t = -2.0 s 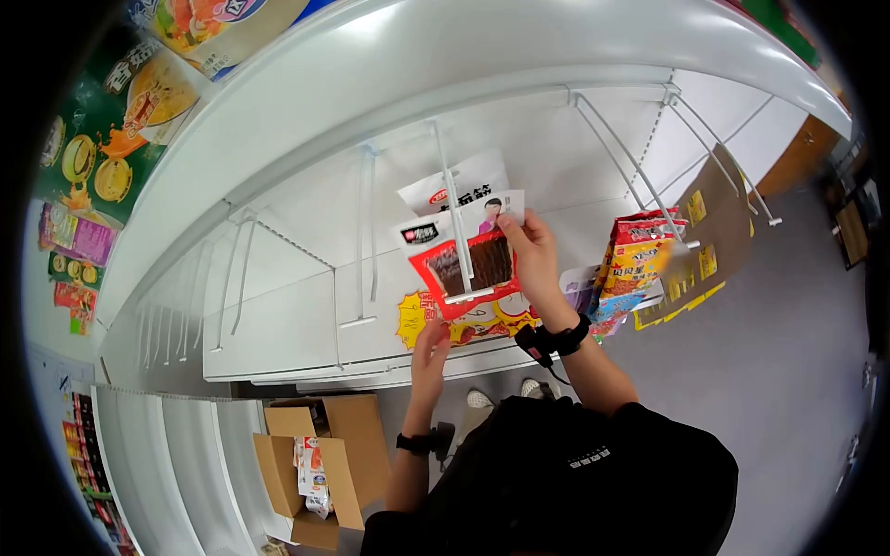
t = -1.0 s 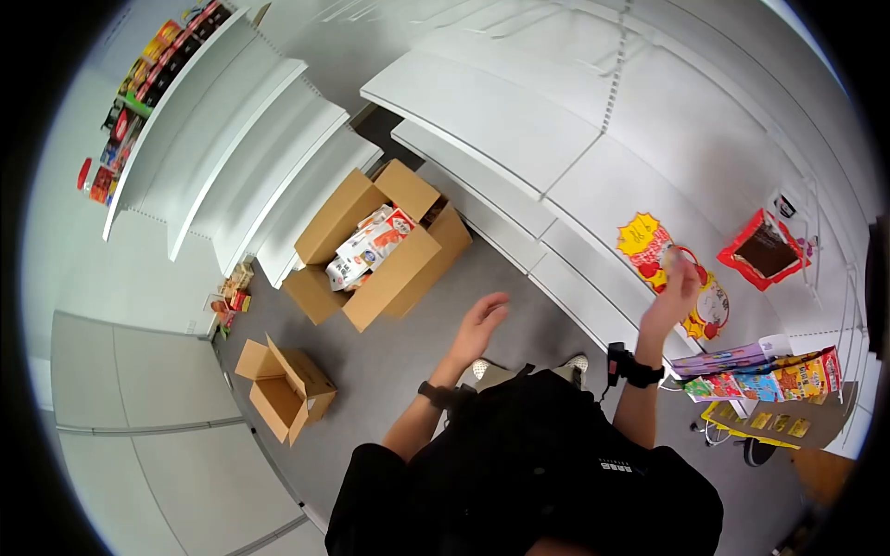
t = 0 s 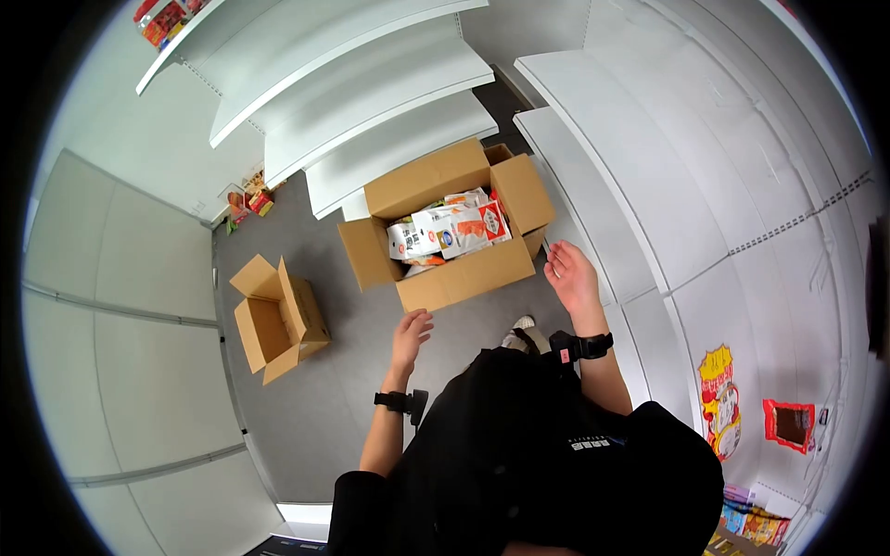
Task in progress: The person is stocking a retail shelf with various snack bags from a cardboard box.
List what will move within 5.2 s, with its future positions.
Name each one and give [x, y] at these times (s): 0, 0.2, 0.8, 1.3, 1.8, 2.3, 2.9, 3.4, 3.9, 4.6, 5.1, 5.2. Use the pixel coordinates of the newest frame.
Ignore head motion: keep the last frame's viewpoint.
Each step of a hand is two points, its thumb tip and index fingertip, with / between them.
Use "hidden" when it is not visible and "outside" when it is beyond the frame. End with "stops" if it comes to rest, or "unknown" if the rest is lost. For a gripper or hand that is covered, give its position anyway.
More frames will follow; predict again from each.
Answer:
white and red snack bag with blue logo: [471, 228] [471, 228] [471, 228] [471, 204] [480, 206] [503, 252] [546, 427] [608, 465] [682, 430] [778, 431] [789, 427] [794, 419]
left hand: [422, 316]/[426, 311] [425, 292]/[429, 293] [442, 242]/[441, 247] [447, 213]/[450, 220] [464, 211]/[468, 212] [509, 252]/[509, 257] [560, 437]/[559, 437] [626, 461]/[629, 458] [706, 428]/[703, 424] [743, 402]/[742, 401] [724, 410]/[722, 409] [723, 412]/[720, 411]
right hand: [567, 244]/[561, 244] [560, 222]/[555, 224] [561, 229]/[558, 231] [550, 244]/[547, 243] [564, 264]/[560, 262] [560, 289]/[560, 285] [560, 440]/[575, 437] [620, 488]/[621, 487] [694, 450]/[693, 448] [794, 464]/[795, 458] [813, 451]/[814, 445] [818, 446]/[819, 439]

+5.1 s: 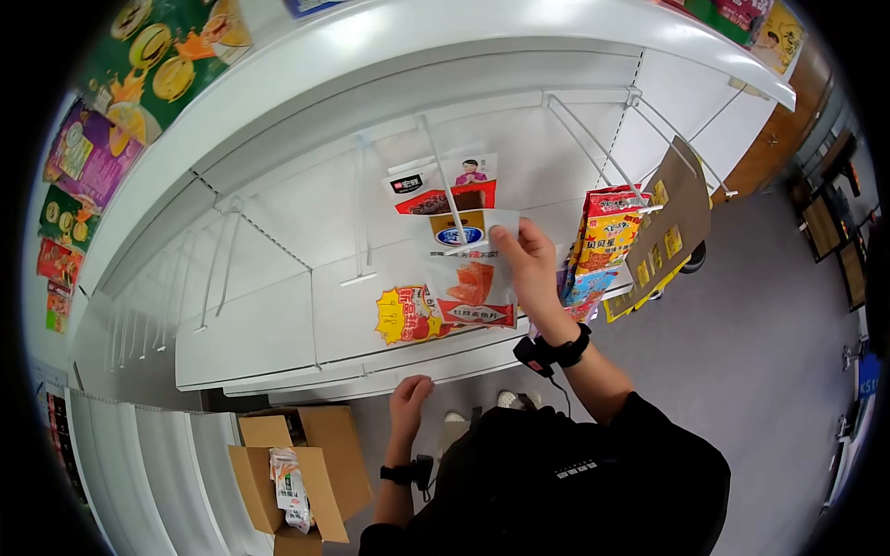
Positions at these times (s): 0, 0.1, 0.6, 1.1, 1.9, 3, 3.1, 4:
white and red snack bag with blue logo: [470, 271] [462, 259] [447, 217] [473, 233] stops
white Weilong spicy strip bag: [286, 482] [286, 482] [286, 482] [286, 482] [286, 482] [303, 498] [303, 497] [284, 488]
left hand: [426, 384]/[430, 381] [428, 386]/[432, 383] [405, 437]/[410, 434] [351, 506]/[356, 502] outside [312, 511]/[314, 511] [310, 510]/[314, 510] [288, 500]/[291, 499]
right hand: [499, 230]/[493, 223] [495, 216]/[487, 210] [484, 196]/[486, 189] [407, 378]/[407, 374] [282, 492]/[284, 490] [284, 488]/[289, 488] [287, 493]/[292, 492] [297, 500]/[301, 498]

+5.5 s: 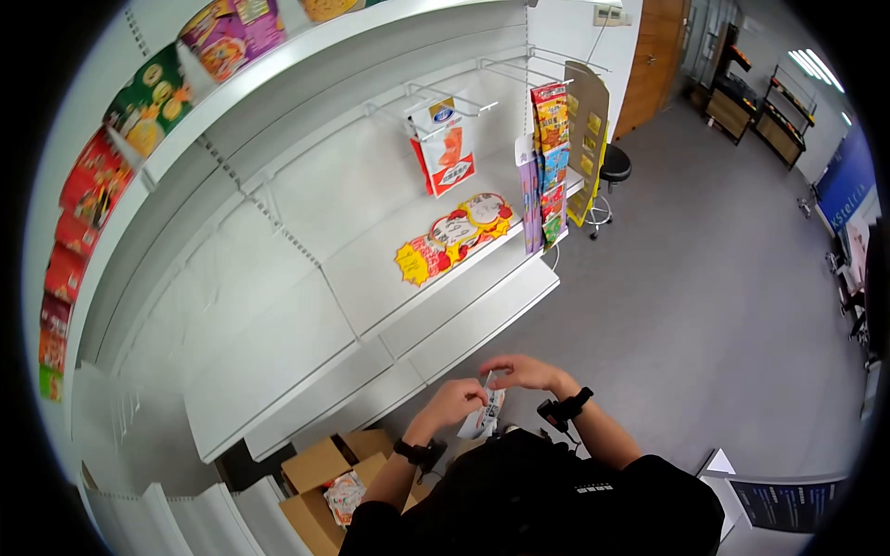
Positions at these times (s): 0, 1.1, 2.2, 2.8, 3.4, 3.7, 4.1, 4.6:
white Weilong spicy strip bag: [485, 409] [466, 302] [486, 182] [480, 166] [459, 160] [483, 166] stops
left hand: [480, 402]/[484, 404] [452, 302]/[452, 299] [501, 231]/[492, 225] [490, 246]/[477, 238] [483, 327]/[470, 321] [492, 424]/[477, 420] [506, 536]/[497, 533] outside/[487, 553]
right hand: [493, 385]/[482, 371] [474, 285]/[474, 288] [502, 124]/[494, 127] [488, 120]/[480, 124] [500, 139]/[497, 140] [512, 227]/[509, 228] [449, 386]/[446, 385] [388, 467]/[389, 467]

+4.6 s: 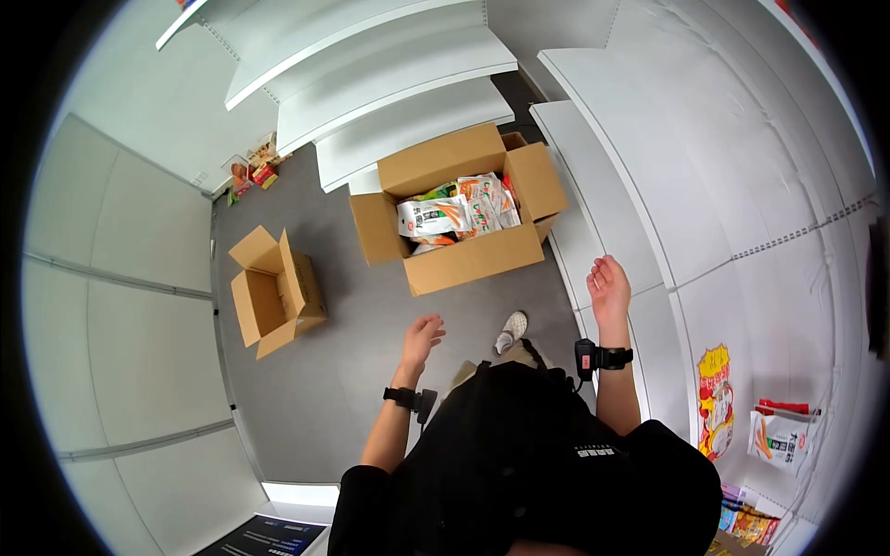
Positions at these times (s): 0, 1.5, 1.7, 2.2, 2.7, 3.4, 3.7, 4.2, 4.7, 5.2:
white Weilong spicy strip bag: [434, 217] [424, 199] [426, 188] [437, 181] [567, 237] [692, 382] [734, 400] [786, 429] [791, 426] [789, 421]
left hand: [436, 320]/[438, 316] [407, 206]/[410, 212] [406, 193]/[407, 201] [425, 175]/[426, 179] [547, 217]/[546, 219] [704, 356]/[703, 355] [747, 370]/[749, 373] [759, 410]/[768, 402] [757, 424]/[770, 411] [726, 408]/[732, 386]
right hand: [608, 259]/[604, 258] [563, 199]/[559, 201] [570, 205]/[566, 207] [612, 273]/[607, 271] [665, 381]/[663, 377] [709, 402]/[707, 394] [738, 422]/[739, 415] [798, 453]/[798, 445] [801, 443]/[800, 435] [802, 437]/[800, 429]

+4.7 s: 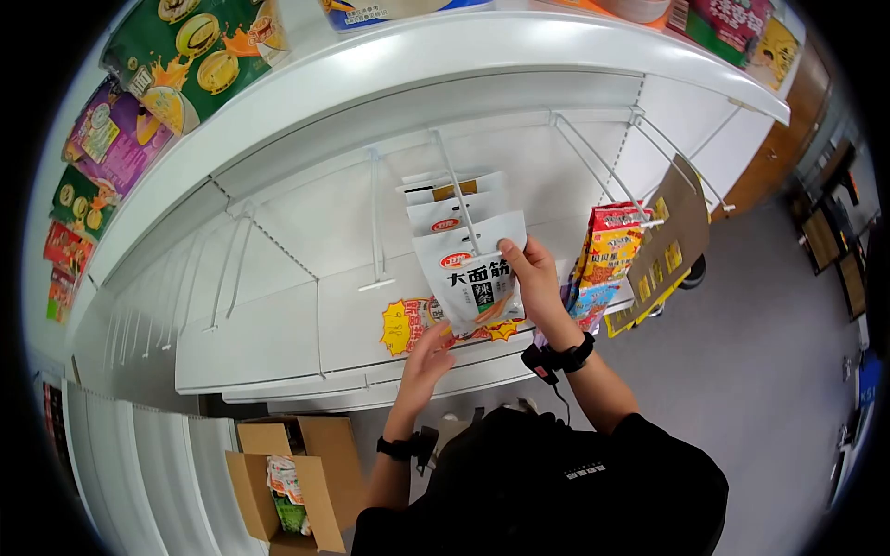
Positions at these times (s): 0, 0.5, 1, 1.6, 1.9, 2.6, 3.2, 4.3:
white Weilong spicy strip bag: [476, 274] [472, 272] [500, 259] stops
orange taro strip snack bag: [318, 527] [318, 527] [318, 527] [318, 527] [318, 527] [318, 527] [318, 527] [299, 512]
left hand: [453, 359]/[446, 324] [421, 414]/[407, 390] [375, 488]/[363, 467] outside outside outside [313, 543]/[318, 542] [294, 519]/[298, 523]
right hand: [507, 244]/[498, 240] [501, 236]/[492, 237] [509, 314]/[523, 300] [372, 474]/[373, 461] [320, 506]/[323, 498] [257, 493]/[262, 493] [283, 488]/[286, 492] [294, 500]/[294, 502]

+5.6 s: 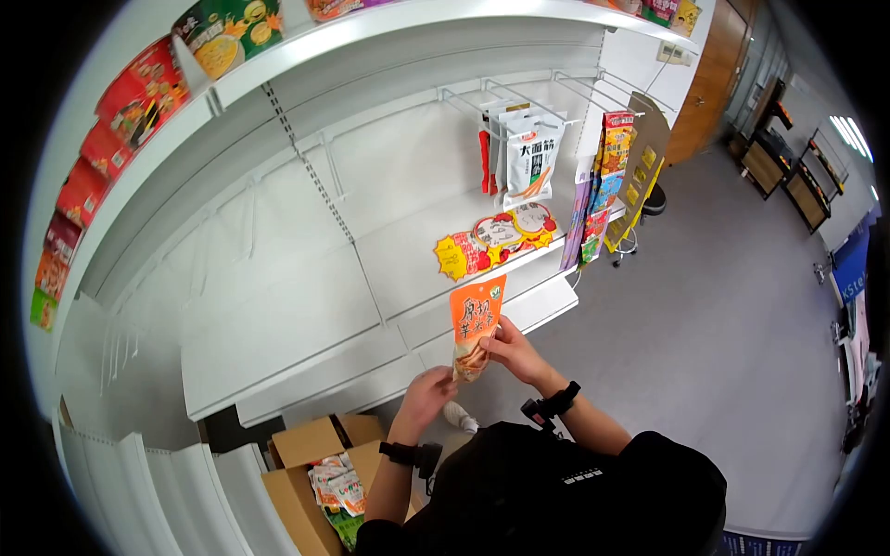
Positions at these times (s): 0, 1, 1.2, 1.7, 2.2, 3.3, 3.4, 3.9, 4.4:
orange taro strip snack bag: [476, 325] [502, 177] [489, 168] [462, 146] [496, 143] stops
left hand: [443, 371]/[451, 372] [455, 257]/[465, 257] [456, 250]/[464, 250] [447, 284]/[451, 282] [440, 316]/[444, 312] outside/[424, 555] outside [378, 541]/[383, 538] [404, 540]/[404, 543]
right hand: [486, 340]/[481, 317] [517, 184]/[517, 170] [504, 175]/[502, 161] [481, 146]/[475, 142] [476, 201]/[471, 212] [356, 458]/[365, 463] [346, 461]/[356, 467] [315, 457]/[326, 468] [337, 435]/[346, 444]

